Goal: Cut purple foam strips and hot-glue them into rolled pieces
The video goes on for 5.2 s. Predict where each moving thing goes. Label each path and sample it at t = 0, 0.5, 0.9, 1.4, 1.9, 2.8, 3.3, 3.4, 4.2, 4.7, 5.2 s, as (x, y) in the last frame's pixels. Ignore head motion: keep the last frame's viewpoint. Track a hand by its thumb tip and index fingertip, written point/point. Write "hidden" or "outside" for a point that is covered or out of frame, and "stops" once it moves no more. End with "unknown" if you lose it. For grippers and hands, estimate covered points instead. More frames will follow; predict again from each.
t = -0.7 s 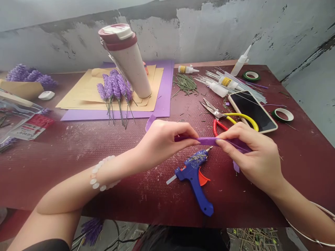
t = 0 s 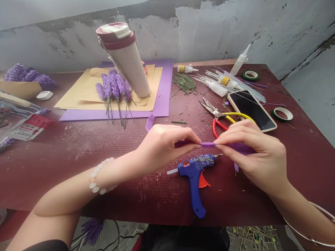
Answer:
purple foam strip: (206, 144) (204, 146) (203, 147) (202, 147) (200, 147) (196, 146) (195, 148) (195, 148) (201, 144) (200, 144) (192, 150)
left hand: (199, 144)/(198, 146) (199, 145)/(198, 147) (202, 148)/(202, 148) (204, 147)/(202, 145) (206, 155)/(204, 140) (191, 127)/(196, 130) (192, 131)/(186, 138) (190, 126)/(182, 142) (192, 144)/(189, 150) (192, 147)/(192, 149) (193, 131)/(191, 137)
right hand: (215, 141)/(216, 149) (206, 146)/(203, 146) (210, 142)/(209, 152) (211, 142)/(209, 151) (210, 142)/(209, 148) (208, 142)/(208, 146) (206, 144)/(205, 146) (207, 144)/(205, 146) (218, 137)/(220, 144) (228, 134)/(228, 147) (210, 145)/(203, 151)

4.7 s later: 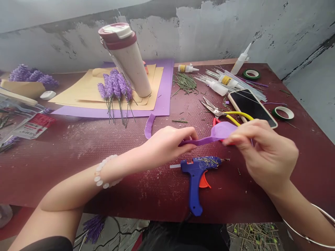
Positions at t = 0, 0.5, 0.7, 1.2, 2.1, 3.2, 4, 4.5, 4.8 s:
purple foam strip: (200, 142) (192, 149) (192, 148) (192, 148) (192, 148) (202, 135) (207, 153) (198, 150) (199, 150)
left hand: (192, 145)/(192, 147) (193, 129)/(191, 135) (190, 127)/(192, 130) (189, 125)/(181, 135) (182, 123)/(196, 120) (185, 136)/(205, 126) (201, 150)/(199, 153) (185, 107)/(185, 120) (185, 115)/(189, 120)
right hand: (228, 132)/(228, 145) (209, 143)/(203, 149) (210, 142)/(204, 149) (210, 142)/(206, 147) (209, 142)/(205, 147) (220, 133)/(212, 133) (217, 154)/(209, 147) (225, 150)/(219, 154) (222, 149)/(217, 152)

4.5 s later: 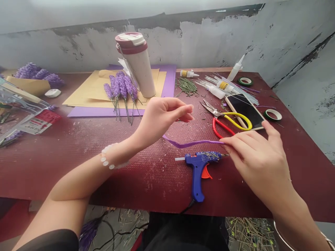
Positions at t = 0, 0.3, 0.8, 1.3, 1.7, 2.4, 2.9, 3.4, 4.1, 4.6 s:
purple foam strip: (202, 142) (202, 142) (202, 139) (199, 131) (197, 132) (195, 133) (201, 137) (204, 137) (193, 118) (194, 116)
blue hot glue gun: (198, 165) (198, 165) (198, 165) (198, 165) (198, 165) (198, 165) (198, 165) (198, 165) (202, 170) (201, 173)
left hand: (192, 103)/(191, 115) (190, 111)/(193, 116) (208, 145)/(209, 134) (179, 134)/(179, 139) (186, 134)/(189, 135) (175, 107)/(172, 117) (195, 133)/(190, 138) (199, 138)/(199, 141) (187, 122)/(190, 128) (190, 120)/(192, 124)
right hand: (225, 141)/(220, 145) (222, 140)/(218, 144) (223, 138)/(217, 142) (234, 130)/(231, 132) (226, 132)/(223, 134) (224, 133)/(220, 136) (221, 136)/(215, 138) (216, 140)/(208, 135) (198, 183)/(207, 171) (200, 184)/(207, 177)

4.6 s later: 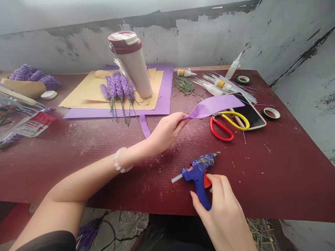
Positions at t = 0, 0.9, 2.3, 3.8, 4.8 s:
purple foam strip: (191, 116) (196, 130) (199, 136) (200, 139) (200, 140)
blue hot glue gun: (198, 174) (238, 169) (231, 172) (233, 173) (234, 174)
left hand: (186, 121)/(188, 124) (193, 134)/(194, 134) (198, 142)/(200, 139) (197, 143)/(204, 135) (197, 144)/(204, 137)
right hand: (196, 186)/(203, 178) (231, 171)/(220, 167) (209, 166)/(207, 173) (210, 166)/(214, 188) (210, 166)/(215, 191)

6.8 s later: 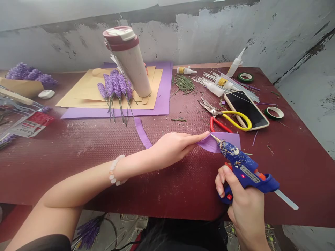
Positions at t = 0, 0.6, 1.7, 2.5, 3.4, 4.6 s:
purple foam strip: (203, 142) (203, 144) (203, 143) (191, 120) (207, 147) (209, 154)
blue hot glue gun: (244, 173) (241, 175) (245, 173) (199, 178) (194, 173) (194, 173)
left hand: (195, 144)/(208, 133) (194, 144)/(207, 134) (195, 144)/(208, 134) (189, 125)/(182, 136) (197, 148)/(203, 147) (205, 157)/(196, 166)
right hand: (218, 164)/(225, 184) (216, 167)/(221, 194) (221, 165)/(226, 185) (206, 182)/(199, 167) (225, 149)/(228, 174) (210, 154)/(208, 153)

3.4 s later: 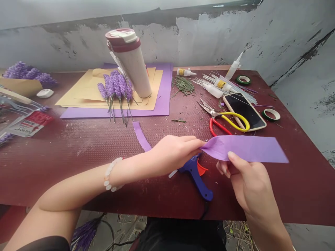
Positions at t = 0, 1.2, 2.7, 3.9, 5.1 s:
purple foam strip: (207, 147) (209, 154) (213, 155) (214, 158) (211, 148)
left hand: (197, 148)/(203, 147) (205, 157)/(196, 165) (209, 156)/(204, 157) (213, 159)/(207, 159) (204, 147)/(198, 148)
right hand: (224, 149)/(228, 173) (210, 153)/(208, 153) (218, 152)/(219, 155) (223, 153)/(221, 156) (233, 150)/(239, 151)

